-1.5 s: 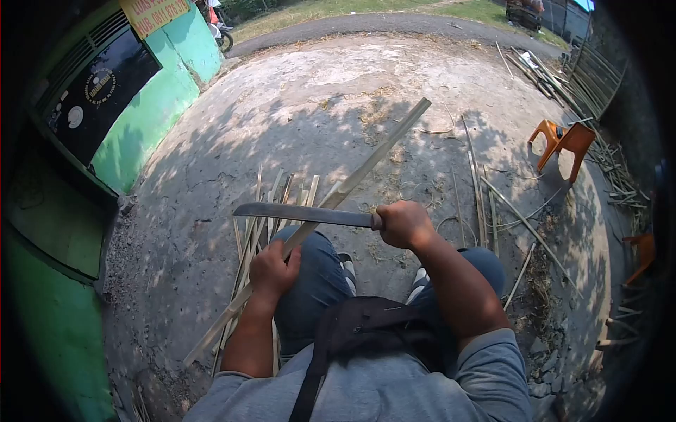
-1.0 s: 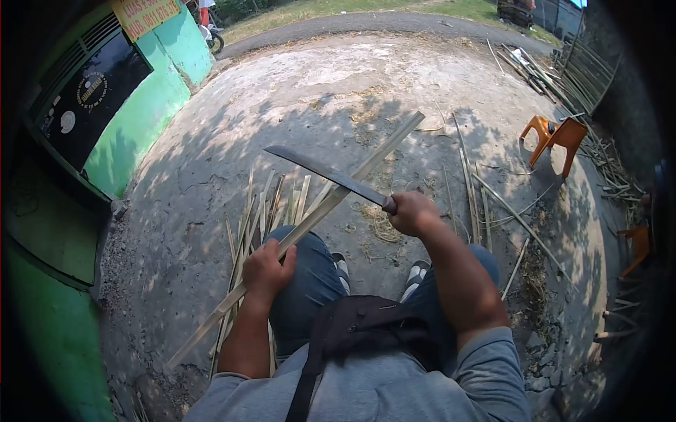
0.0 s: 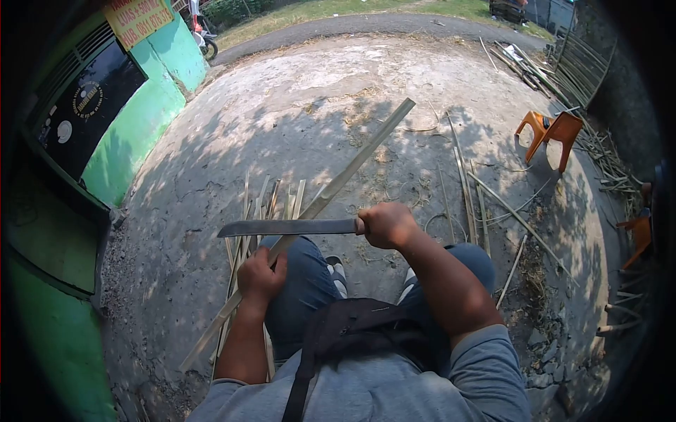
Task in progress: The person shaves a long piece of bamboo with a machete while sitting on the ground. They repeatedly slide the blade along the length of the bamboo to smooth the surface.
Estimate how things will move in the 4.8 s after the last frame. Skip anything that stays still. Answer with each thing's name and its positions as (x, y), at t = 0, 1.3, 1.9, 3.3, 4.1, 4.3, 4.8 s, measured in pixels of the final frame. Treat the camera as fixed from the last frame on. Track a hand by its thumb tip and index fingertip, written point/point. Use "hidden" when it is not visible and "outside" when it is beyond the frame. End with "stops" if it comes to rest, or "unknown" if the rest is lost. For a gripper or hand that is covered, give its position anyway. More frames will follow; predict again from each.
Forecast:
machete: (296, 227) (334, 157) (328, 165) (356, 144) (343, 152) (341, 161) (333, 162)
long bamboo strip: (300, 225) (293, 227) (292, 223) (294, 231) (295, 228) (290, 235) (293, 228)
right hand: (369, 228)/(370, 227) (381, 207)/(388, 204) (386, 203)/(389, 203) (394, 197)/(400, 195) (388, 203)/(392, 201) (386, 206)/(392, 202) (390, 198)/(394, 198)

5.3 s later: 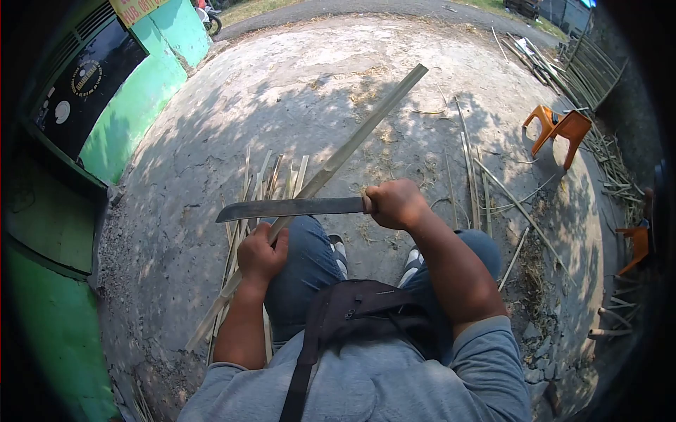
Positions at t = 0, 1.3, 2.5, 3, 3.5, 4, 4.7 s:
machete: (298, 207) (325, 158) (317, 169) (351, 130) (320, 169) (332, 155) (332, 155)
right hand: (374, 205)/(379, 202) (388, 197)/(389, 191) (387, 191)/(391, 189) (391, 185)/(397, 181) (387, 196)/(391, 192) (391, 191)/(396, 189) (392, 192)/(397, 189)

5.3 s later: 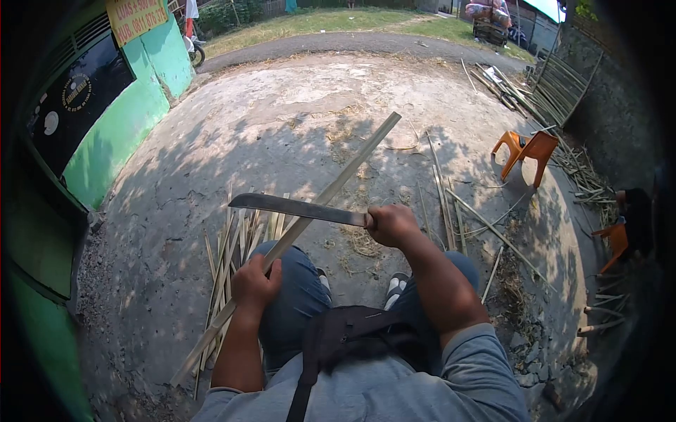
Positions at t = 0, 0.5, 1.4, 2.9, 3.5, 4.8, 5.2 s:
right hand: (370, 221)/(373, 221) (359, 231)/(364, 229) (362, 231)/(365, 229) (361, 232)/(364, 231) (369, 226)/(371, 225) (367, 227)/(370, 225) (364, 222)/(369, 222)

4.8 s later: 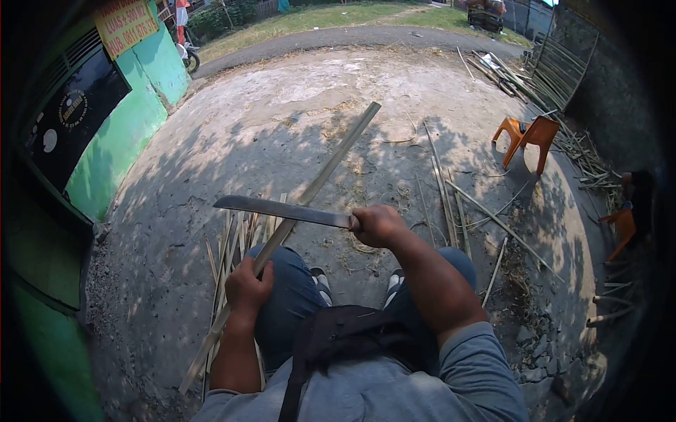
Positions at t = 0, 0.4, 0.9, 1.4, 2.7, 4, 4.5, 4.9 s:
machete: (288, 211) (283, 211) (291, 208) (281, 222) (289, 210) (285, 217) (286, 214) (308, 188)

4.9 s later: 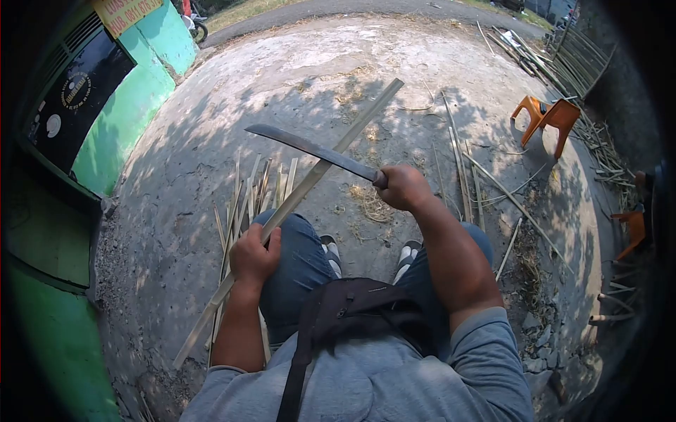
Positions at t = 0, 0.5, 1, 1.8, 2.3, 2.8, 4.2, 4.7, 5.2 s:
machete: (319, 152) (305, 157) (285, 195) (286, 200) (317, 146) (314, 150) (301, 168) (292, 189) (332, 144)
long bamboo strip: (283, 212) (284, 210) (289, 205) (287, 206) (276, 215) (282, 207) (280, 210) (275, 222) (266, 232)
left hand: (276, 229)/(262, 236) (275, 230)/(261, 237) (277, 230)/(263, 235) (274, 231)/(260, 237) (273, 229)/(260, 239) (272, 229)/(259, 227) stops
right hand: (378, 183)/(381, 183) (370, 186)/(374, 186) (359, 204)/(363, 202) (362, 200)/(366, 199) (376, 181)/(383, 183) (382, 178)/(385, 178) (371, 183)/(378, 186) (365, 201)/(369, 197) (382, 188)/(389, 182)

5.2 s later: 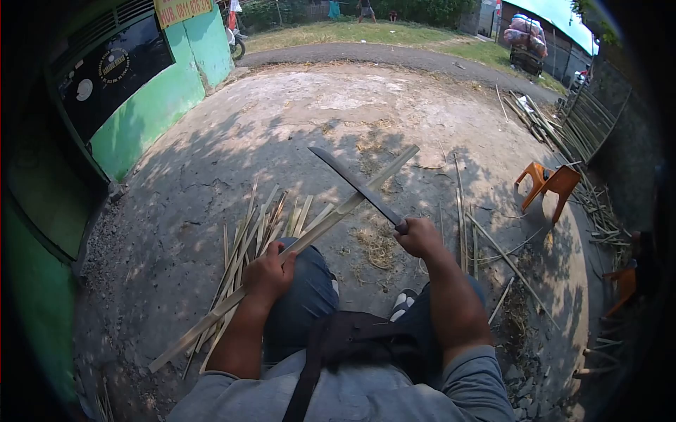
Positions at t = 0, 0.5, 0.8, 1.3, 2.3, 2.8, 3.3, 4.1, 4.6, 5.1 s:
machete: (359, 188) (312, 221) (343, 200) (314, 222) (353, 189) (310, 231) (346, 192) (336, 200) (318, 219) (330, 209)
long bamboo strip: (288, 253) (286, 253) (282, 255) (302, 242) (301, 244) (303, 242) (299, 245) (304, 239) stops
right hand: (396, 234)/(402, 229) (372, 237)/(380, 241) (386, 237)/(391, 234) (374, 239)/(379, 240) (393, 228)/(395, 229) (375, 250)/(376, 247) (391, 231)/(393, 230) (390, 232)/(392, 231) (377, 242)/(380, 241) (389, 234)/(390, 233)

